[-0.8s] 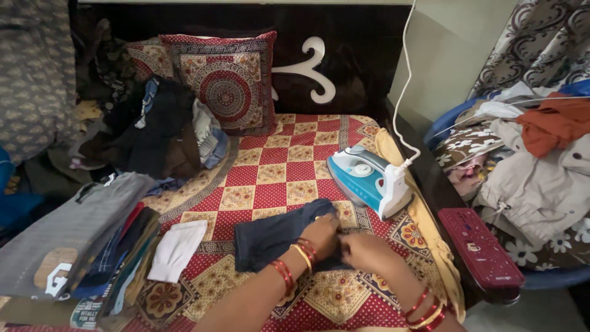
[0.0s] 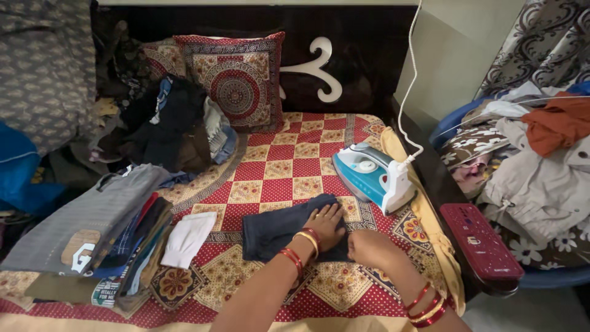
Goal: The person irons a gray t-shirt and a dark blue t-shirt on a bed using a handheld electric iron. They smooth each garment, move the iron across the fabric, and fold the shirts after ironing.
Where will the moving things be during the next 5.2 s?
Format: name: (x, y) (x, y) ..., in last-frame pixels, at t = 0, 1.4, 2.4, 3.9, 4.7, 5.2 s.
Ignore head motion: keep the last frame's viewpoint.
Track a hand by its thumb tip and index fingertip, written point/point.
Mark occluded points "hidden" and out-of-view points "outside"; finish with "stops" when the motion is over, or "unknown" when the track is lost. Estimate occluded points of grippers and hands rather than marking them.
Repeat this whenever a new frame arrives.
teal and white electric iron: (373, 179) (355, 175) (318, 210) (345, 230) (326, 233) (312, 233)
dark blue folded t-shirt: (293, 231) (287, 229) (281, 237) (287, 233) (271, 236) (271, 236)
left hand: (343, 230)/(341, 209) (300, 279)/(302, 245) (275, 249)/(268, 236) (306, 288)/(305, 253) (240, 202)/(241, 199) (240, 205)/(242, 201)
right hand: (352, 255)/(355, 252) (353, 164)/(363, 155) (325, 197)/(327, 186) (341, 217)/(346, 204) (329, 221)/(323, 210) (316, 220)/(310, 211)

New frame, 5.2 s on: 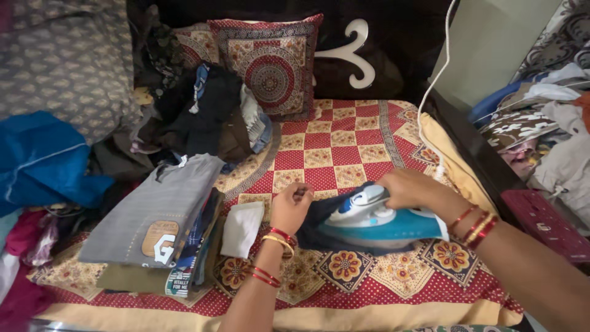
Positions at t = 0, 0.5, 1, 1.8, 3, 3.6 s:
teal and white electric iron: (383, 218) (412, 195) (416, 172) (422, 177) stops
dark blue folded t-shirt: (343, 224) (354, 221) (357, 215) (355, 220) (331, 223) (330, 220)
left hand: (309, 192)/(308, 188) (318, 205)/(308, 196) (315, 217)/(299, 203) (374, 232)/(369, 213) (310, 204)/(308, 192) (316, 224)/(315, 199)
right hand: (390, 205)/(381, 196) (422, 180)/(424, 171) (417, 146)/(417, 135) (390, 210)/(396, 196) (319, 221)/(310, 192) (412, 166)/(415, 154)

